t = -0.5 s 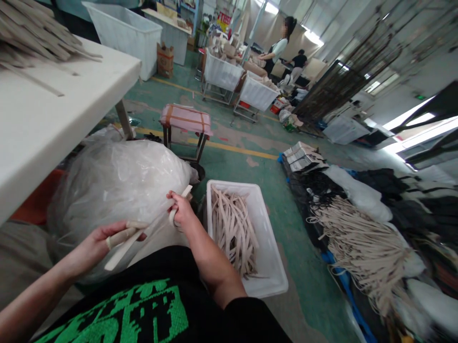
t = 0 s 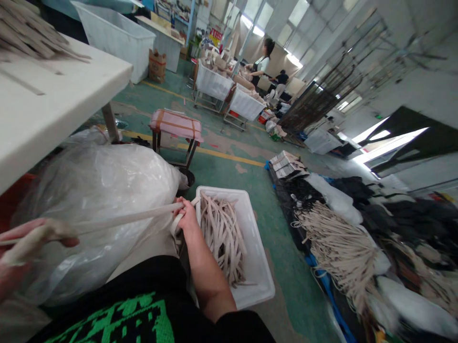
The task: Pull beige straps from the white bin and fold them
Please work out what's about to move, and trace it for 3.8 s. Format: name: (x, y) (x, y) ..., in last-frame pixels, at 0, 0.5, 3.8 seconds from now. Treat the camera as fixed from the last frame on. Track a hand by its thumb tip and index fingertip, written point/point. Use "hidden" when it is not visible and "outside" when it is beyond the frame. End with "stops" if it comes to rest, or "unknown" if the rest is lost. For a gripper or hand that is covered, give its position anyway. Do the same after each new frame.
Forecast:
beige strap: (122, 219) (115, 275) hidden
right hand: (181, 197)/(181, 200) (141, 223)/(139, 227) (214, 219)/(212, 227)

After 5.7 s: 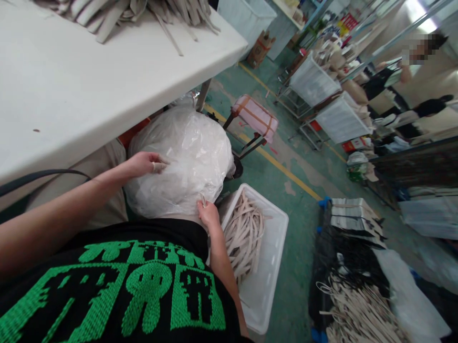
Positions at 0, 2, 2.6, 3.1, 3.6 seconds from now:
beige strap: (204, 203) (191, 187) (186, 194) stops
clear plastic sleeve: hidden (177, 182) (166, 164) (169, 166) (173, 169)
left hand: (168, 168)/(165, 168) (183, 195)/(180, 194) (176, 173)/(172, 175) (167, 165)/(173, 166) (184, 178)/(186, 187)
right hand: (198, 202)/(196, 208) (170, 200)/(172, 186) (183, 193)/(180, 198) (182, 204)/(183, 213) (179, 193)/(178, 202)

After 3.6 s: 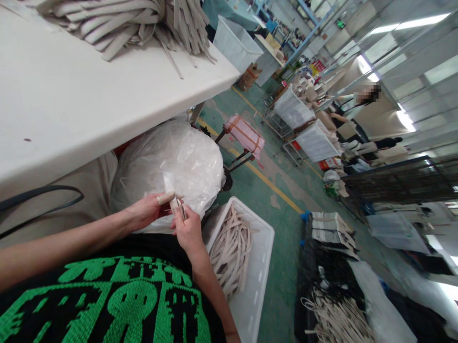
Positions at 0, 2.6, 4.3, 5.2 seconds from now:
beige strap: (178, 209) (205, 232) (200, 230) (189, 204)
clear plastic sleeve: (169, 183) (220, 209) hidden hidden
left hand: (180, 192)/(180, 201) (224, 219)/(212, 229) (212, 216)/(209, 228) (195, 191)/(208, 204)
right hand: (173, 206)/(171, 216) (207, 219)/(190, 220) (192, 240)/(178, 251) (184, 212)/(179, 221)

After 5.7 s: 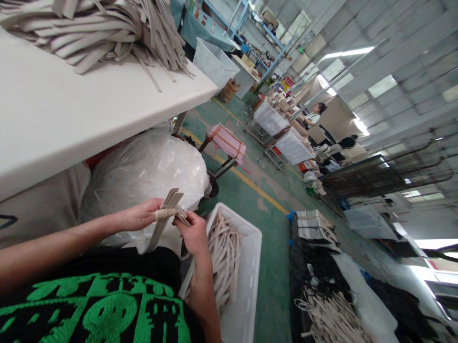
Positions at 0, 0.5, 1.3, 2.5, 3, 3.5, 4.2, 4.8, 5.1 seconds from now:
beige strap: (163, 219) (166, 222) (231, 248) hidden hidden hidden hidden hidden hidden
beige strap: hidden hidden hidden (219, 286) (229, 288) (181, 230) (181, 226) (178, 203) (177, 199)
left hand: (179, 212)/(180, 222) (179, 234)/(159, 245) (169, 210)/(172, 207) (149, 201)/(151, 202) (144, 219)/(139, 218) unknown
right hand: (171, 216)/(171, 222) (170, 214)/(172, 221) (272, 239)/(262, 246) (241, 251)/(233, 260) (247, 269)/(237, 289) (175, 235)/(153, 245) (170, 224)/(157, 232) (162, 198)/(158, 208) (156, 198)/(159, 205)

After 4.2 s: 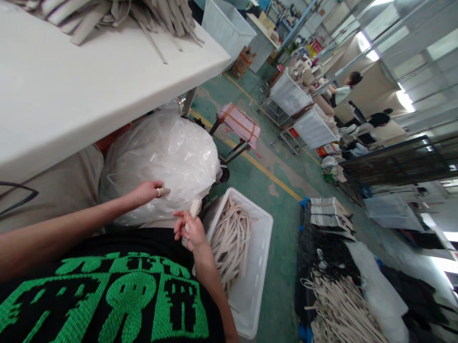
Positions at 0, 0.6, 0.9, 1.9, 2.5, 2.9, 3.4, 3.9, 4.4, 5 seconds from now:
beige strap: (193, 212) (190, 189) (188, 185) (186, 182) (208, 162) (213, 158) (212, 175) (196, 199) (176, 201) (169, 201)
clear plastic sleeve: hidden (156, 213) (159, 214) (169, 180) (181, 179) (184, 178) (181, 186) (172, 188) (166, 188) (162, 186)
left hand: (171, 192)/(159, 196) (168, 206)/(159, 209) (171, 211)/(172, 204) (170, 189)/(174, 180) (172, 205)/(165, 204) (169, 212)/(161, 215) (167, 192)/(161, 198) (164, 185)/(163, 184) (166, 188)/(159, 192) (166, 189)/(163, 196)
right hand: (183, 209)/(171, 216) (173, 184)/(170, 194) (167, 184)/(171, 191) (169, 180)/(171, 186) (192, 151)/(194, 156) (202, 144)/(203, 148) (197, 165)/(197, 175) (179, 190)/(178, 202) (162, 194)/(161, 209) (150, 198)/(150, 212)

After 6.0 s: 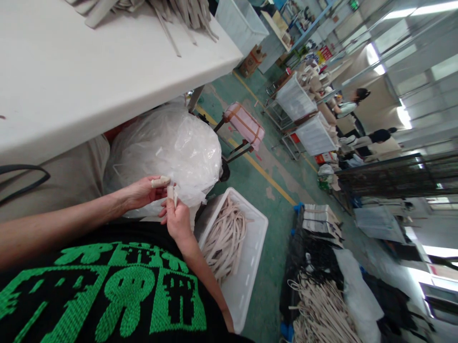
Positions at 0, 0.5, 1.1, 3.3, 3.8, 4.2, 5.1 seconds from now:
beige strap: (172, 195) (176, 194) (178, 195) (197, 216) (185, 224) (187, 223) (193, 215)
clear plastic sleeve: (172, 182) (174, 182) (175, 184) hidden (200, 209) (209, 202) (204, 203)
right hand: (167, 195)/(161, 207) (171, 193)/(165, 205) (175, 194)/(168, 203) (196, 219)/(178, 231) (211, 199)/(196, 205) (212, 197)/(200, 204) (188, 217)/(179, 227)

